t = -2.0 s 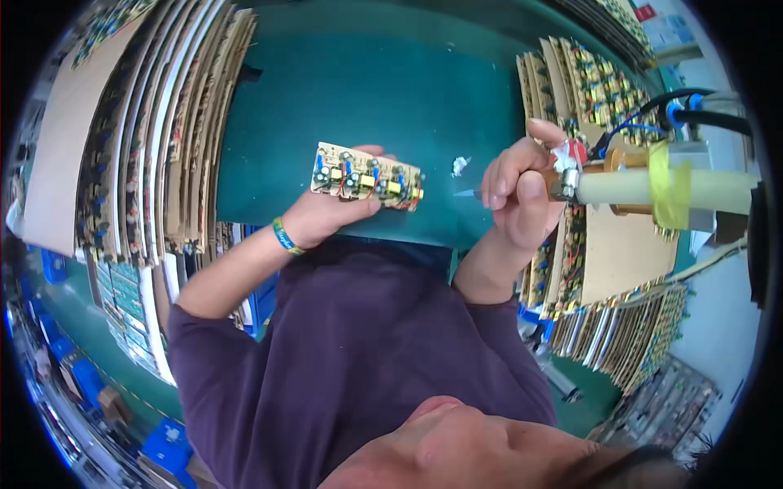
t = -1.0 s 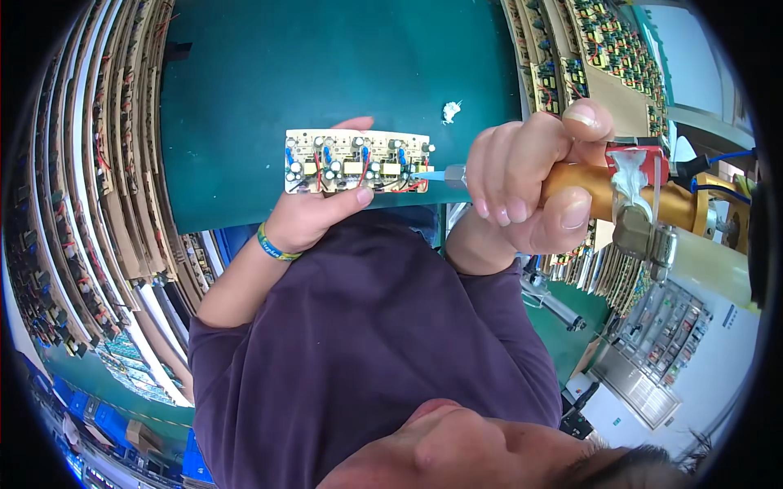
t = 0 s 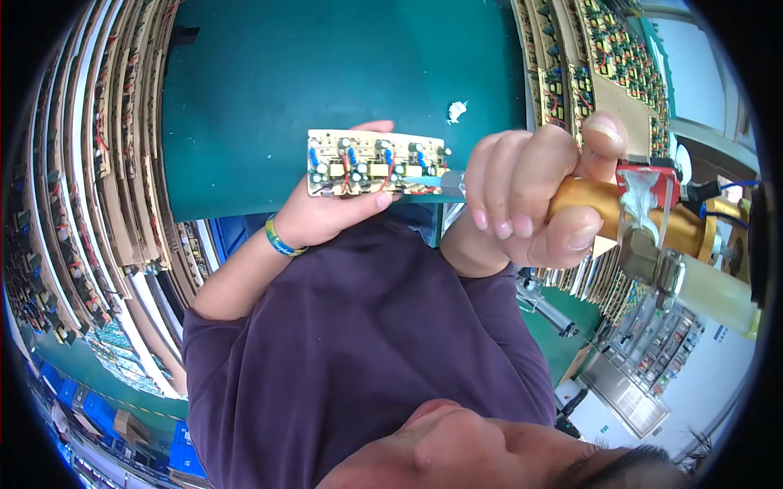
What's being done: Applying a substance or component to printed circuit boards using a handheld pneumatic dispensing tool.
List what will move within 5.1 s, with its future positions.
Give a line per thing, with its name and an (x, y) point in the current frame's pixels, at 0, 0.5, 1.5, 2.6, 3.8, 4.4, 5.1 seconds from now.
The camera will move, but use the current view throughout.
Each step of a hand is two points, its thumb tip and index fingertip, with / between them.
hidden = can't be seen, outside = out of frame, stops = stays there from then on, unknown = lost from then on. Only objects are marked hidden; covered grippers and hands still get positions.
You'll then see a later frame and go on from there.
cream circuit board panel with components: (374, 164) (381, 171) (371, 173) (365, 174) hidden (392, 181) (395, 184)
gold pneumatic glue dispenser with blue nozzle: (602, 205) (595, 211) (609, 186) (609, 184) (603, 200) (598, 208) (593, 213)
left hand: (391, 194)/(390, 127) (397, 203)/(397, 139) (381, 204)/(382, 134) (375, 204)/(377, 134) unknown
right hand: (599, 233)/(603, 91) (596, 249)/(600, 123) (610, 197)/(605, 94) (613, 196)/(609, 90) (602, 225)/(601, 113) (601, 244)/(600, 99) (590, 250)/(585, 139)

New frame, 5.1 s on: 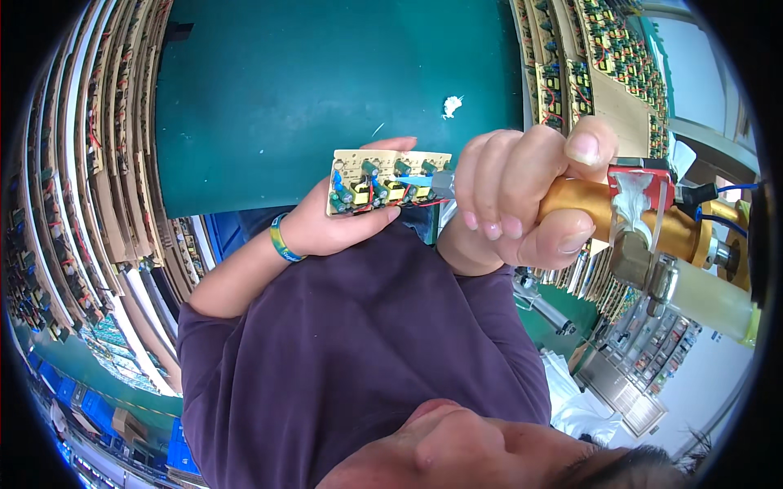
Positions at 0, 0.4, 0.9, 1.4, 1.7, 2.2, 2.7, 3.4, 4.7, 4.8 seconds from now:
cream circuit board panel with components: (388, 180) (385, 176) (388, 171) (392, 176) (392, 174) (400, 183) (404, 185) (405, 176) stops
gold pneumatic glue dispenser with blue nozzle: (591, 208) (594, 208) (589, 219) (585, 224) (587, 222) (586, 218) (586, 222) (598, 234) (601, 226) (615, 217)
left hand: (395, 208)/(410, 144) (394, 209)/(407, 143) (402, 205)/(407, 139) (408, 210)/(414, 144) (409, 208)/(415, 143) (410, 214)/(422, 150) (414, 214)/(426, 150) (414, 209)/(422, 146) stops
right hand: (587, 246)/(582, 130) (598, 249)/(593, 99) (586, 273)/(590, 120) (576, 277)/(585, 132) (584, 281)/(595, 107) (584, 269)/(586, 86) (583, 268)/(575, 127) (606, 282)/(614, 103) (613, 277)/(615, 69) (632, 262)/(629, 77)

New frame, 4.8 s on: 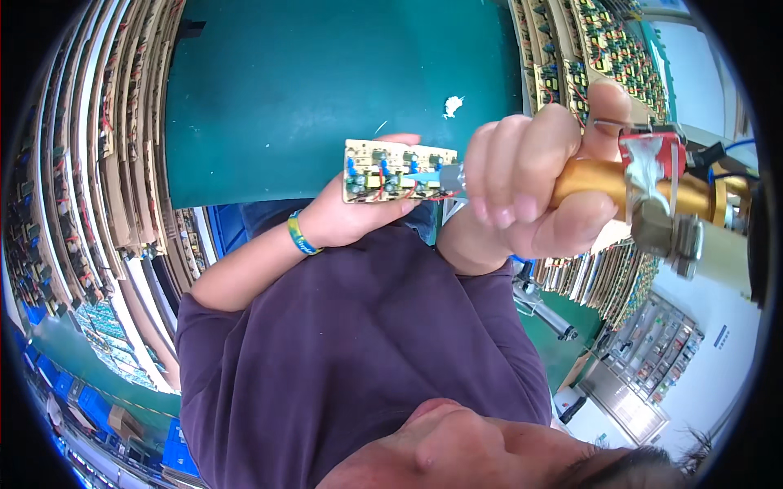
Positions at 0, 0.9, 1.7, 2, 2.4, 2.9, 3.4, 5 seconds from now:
cream circuit board panel with components: (400, 172) (367, 158) (395, 162) (395, 162) (396, 162) (385, 156) (386, 159) hidden
gold pneumatic glue dispenser with blue nozzle: (604, 185) (618, 180) (562, 190) (564, 189) (566, 185) (575, 179) (576, 182) (587, 178)
left hand: (415, 201)/(420, 141) (378, 186)/(378, 119) (417, 196)/(419, 135) (418, 197)/(421, 136) (417, 196)/(420, 136) (405, 186)/(404, 130) (407, 190)/(406, 132) unknown
right hand: (625, 229)/(607, 53) (635, 223)/(624, 76) (568, 254)/(547, 84) (568, 255)/(549, 108) (579, 250)/(560, 59) (589, 229)/(565, 65) (581, 229)/(556, 95) (595, 214)/(578, 90)

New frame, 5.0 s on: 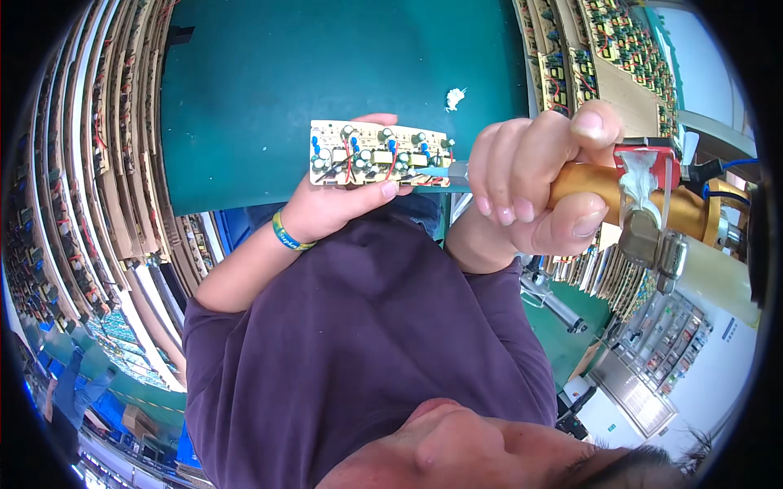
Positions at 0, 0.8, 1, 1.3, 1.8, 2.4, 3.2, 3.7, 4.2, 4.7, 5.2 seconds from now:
cream circuit board panel with components: hidden hidden (365, 151) (365, 150) (364, 149) (279, 205) hidden hidden hidden hidden hidden
gold pneumatic glue dispenser with blue nozzle: (597, 189) (615, 183) (613, 182) (612, 187) (623, 171) (635, 148) (610, 68) (601, 70) (593, 72) (601, 69) (604, 75)
right hand: (603, 228)/(588, 90) (623, 220)/(610, 79) (620, 220)/(608, 91) (617, 221)/(609, 104) (631, 207)/(615, 51) (622, 152)/(618, 60) (588, 50)/(573, 1) (574, 49)/(569, 10) (564, 49)/(565, 20) (564, 41)/(571, 12) (570, 47)/(572, 16)

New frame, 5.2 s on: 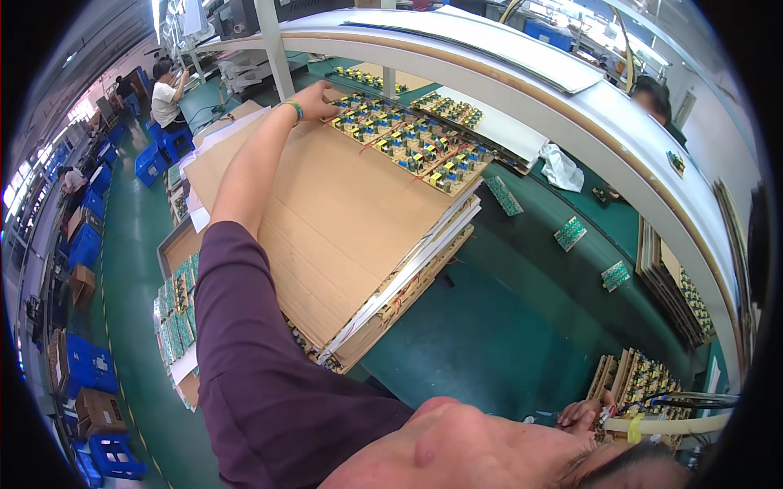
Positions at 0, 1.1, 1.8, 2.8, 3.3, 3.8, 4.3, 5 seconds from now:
cream circuit board panel with components: (345, 106) (340, 105) (395, 115) (395, 115) hidden hidden hidden hidden
gold pneumatic glue dispenser with blue nozzle: (604, 423) (604, 417) (591, 425) (568, 437) (592, 447) (586, 452) (565, 459) (557, 453)
cream circuit board panel with components: (615, 276) (615, 276) (615, 276) (624, 303) (549, 379) (480, 396) (480, 400) (479, 415)
left hand: (337, 111)/(327, 84) (336, 112)/(323, 89) (221, 273)/(255, 243) (614, 315)/(621, 296) (535, 383)/(552, 375) (472, 376)/(493, 390) (468, 404)/(488, 378) (461, 425)/(486, 394)
right hand: (593, 409)/(609, 390) (594, 405)/(610, 387) (584, 412)/(599, 396) (570, 438)/(579, 417) (587, 436)/(605, 412) (576, 445)/(592, 417) (554, 461)/(574, 425) (550, 467)/(575, 419)

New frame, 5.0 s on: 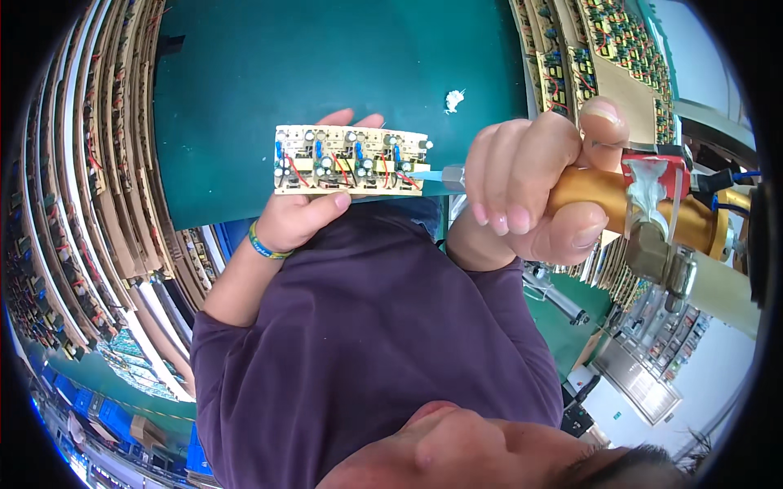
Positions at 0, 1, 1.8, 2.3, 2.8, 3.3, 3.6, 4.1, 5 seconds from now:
gold pneumatic glue dispenser with blue nozzle: (604, 198) (607, 195) (601, 200) (607, 201) (601, 209) (594, 210) (591, 215) stops
cream circuit board panel with components: (351, 160) (347, 157) (347, 160) (349, 161) (355, 164) (358, 166) (361, 167) (364, 168) (370, 173)
right hand: (602, 243)/(597, 72) (613, 231)/(599, 56) (597, 236)/(586, 108) (608, 245)/(605, 84) (604, 259)/(603, 97) (593, 256)/(581, 128) (589, 263)/(578, 136) (593, 269)/(585, 104) (596, 269)/(592, 92)

